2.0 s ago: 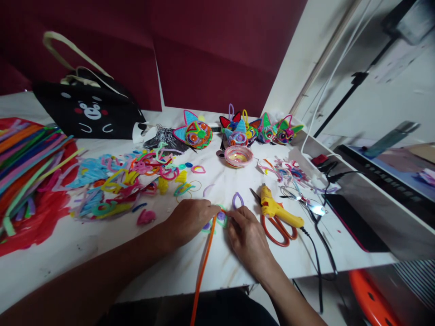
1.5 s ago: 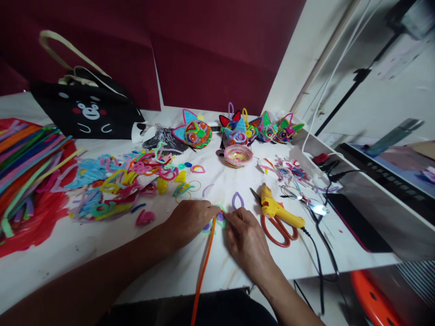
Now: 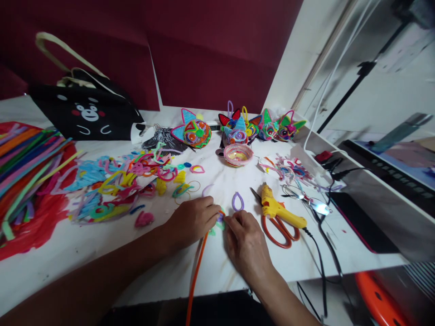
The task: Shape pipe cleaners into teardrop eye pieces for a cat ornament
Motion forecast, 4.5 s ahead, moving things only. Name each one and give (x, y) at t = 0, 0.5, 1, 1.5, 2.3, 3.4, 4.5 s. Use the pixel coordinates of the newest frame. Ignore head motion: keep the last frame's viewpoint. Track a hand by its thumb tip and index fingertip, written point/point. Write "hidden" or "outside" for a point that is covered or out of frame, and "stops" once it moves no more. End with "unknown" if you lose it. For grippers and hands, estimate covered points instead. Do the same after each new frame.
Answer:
right hand: (231, 227)/(222, 221) (229, 227)/(221, 222) (229, 228)/(221, 224) (229, 228)/(222, 223) (230, 227)/(222, 221) (228, 227)/(222, 223) (273, 227)/(268, 221)

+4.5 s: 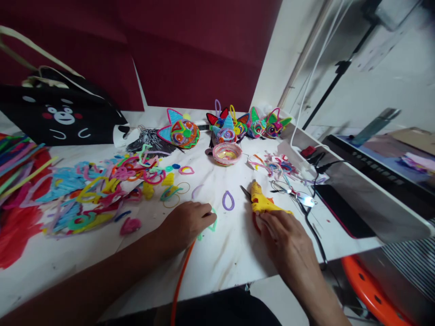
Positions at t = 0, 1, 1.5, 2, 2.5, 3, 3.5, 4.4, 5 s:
yellow hot glue gun: (265, 204) (268, 184) (268, 187) stops
orange-handled scissors: (256, 213) (256, 213) (258, 215) (258, 216) (251, 229) (233, 242) (225, 238) (218, 236) (218, 234)
left hand: (207, 218)/(209, 222) (208, 220)/(209, 223) (206, 218)/(208, 223) (208, 217)/(214, 212) (205, 212)/(212, 210) (203, 212)/(212, 207) stops
right hand: (262, 224)/(258, 218) (279, 188)/(274, 184) (266, 219)/(265, 212) (267, 221)/(268, 213) (265, 235)/(262, 218) (248, 241)/(240, 226) (242, 237)/(235, 222) (237, 235)/(230, 221) (235, 235)/(230, 222)

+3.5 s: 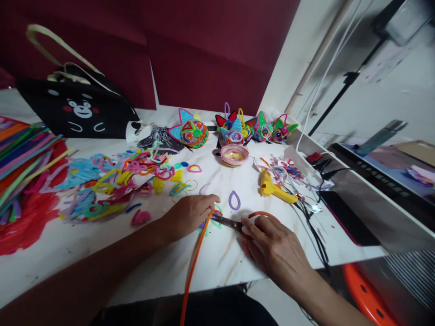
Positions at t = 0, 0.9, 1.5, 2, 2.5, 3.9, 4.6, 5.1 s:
long orange pipe cleaner: (192, 263) (192, 262) (193, 261) (190, 261) (188, 261) (177, 251) (172, 253) (166, 254)
orange-handled scissors: (243, 227) (237, 225) (236, 225) (235, 227) (234, 227) (240, 215) (233, 214) (229, 208)
left hand: (210, 207)/(219, 204) (209, 207)/(219, 204) (210, 208)/(220, 204) (209, 207)/(220, 202) (208, 207)/(220, 202) (214, 208)/(204, 223) (213, 206)/(202, 222) (210, 201)/(209, 212)
right hand: (248, 235)/(241, 220) (243, 233)/(237, 219) (241, 233)/(237, 220) (238, 234)/(234, 223) (237, 239)/(234, 227) (243, 226)/(239, 209) (239, 222)/(232, 207) (234, 215)/(230, 202)

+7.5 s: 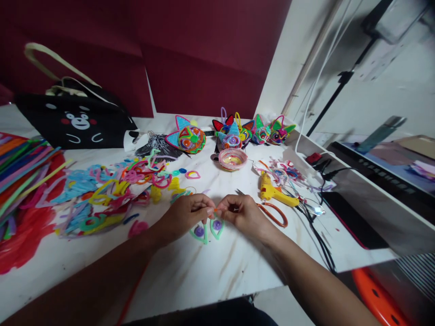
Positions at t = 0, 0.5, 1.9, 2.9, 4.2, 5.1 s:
short orange pipe cleaner piece: (215, 210) (214, 211) (217, 208) (221, 210) (217, 219) (217, 220)
left hand: (214, 211)/(213, 212) (215, 210)/(211, 212) (217, 208)/(208, 217) (211, 227)/(218, 210) (213, 233)/(218, 217) (213, 225)/(218, 221)
right hand: (219, 213)/(217, 215) (214, 214)/(216, 215) (216, 211)/(220, 214) (230, 212)/(224, 213) (225, 218)/(220, 222) (230, 227)/(221, 225)

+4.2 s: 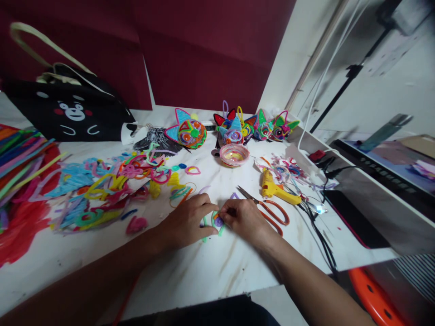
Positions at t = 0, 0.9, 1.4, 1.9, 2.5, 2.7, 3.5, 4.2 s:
left hand: (213, 230)/(218, 214) (214, 222)/(219, 218) (214, 222)/(218, 221) (216, 223)/(216, 225) (216, 223)/(215, 225) (217, 223)/(215, 225) (217, 219)/(214, 226) (215, 216)/(214, 222)
right hand: (226, 215)/(220, 219) (231, 224)/(221, 222) (231, 227)/(220, 224) (232, 228)/(223, 230) (233, 226)/(223, 225) (232, 228)/(222, 225) (233, 231)/(221, 219) (238, 232)/(224, 221)

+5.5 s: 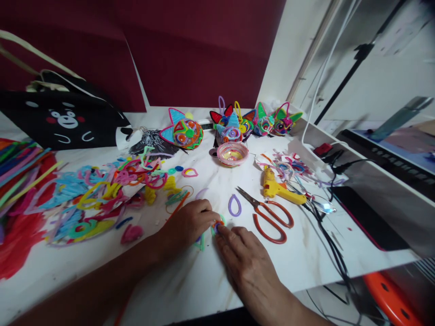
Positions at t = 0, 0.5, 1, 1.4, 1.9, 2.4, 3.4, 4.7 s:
short lilac pipe cleaner piece: (200, 192) (200, 192) (200, 192) (200, 192) (200, 192) (202, 191) hidden (218, 219)
left hand: (212, 219)/(218, 226) (214, 220)/(219, 224) (214, 219)/(220, 221) (200, 199)/(204, 199) (187, 187)/(188, 190) (195, 195)/(197, 199) (209, 212)/(213, 215) (210, 225)/(218, 225)
right hand: (223, 249)/(213, 237) (224, 247)/(212, 238) (237, 251)/(223, 238) (254, 245)/(243, 240) (252, 247)/(243, 245) (249, 247)/(242, 248) (249, 246)/(243, 251) (228, 222)/(223, 226)

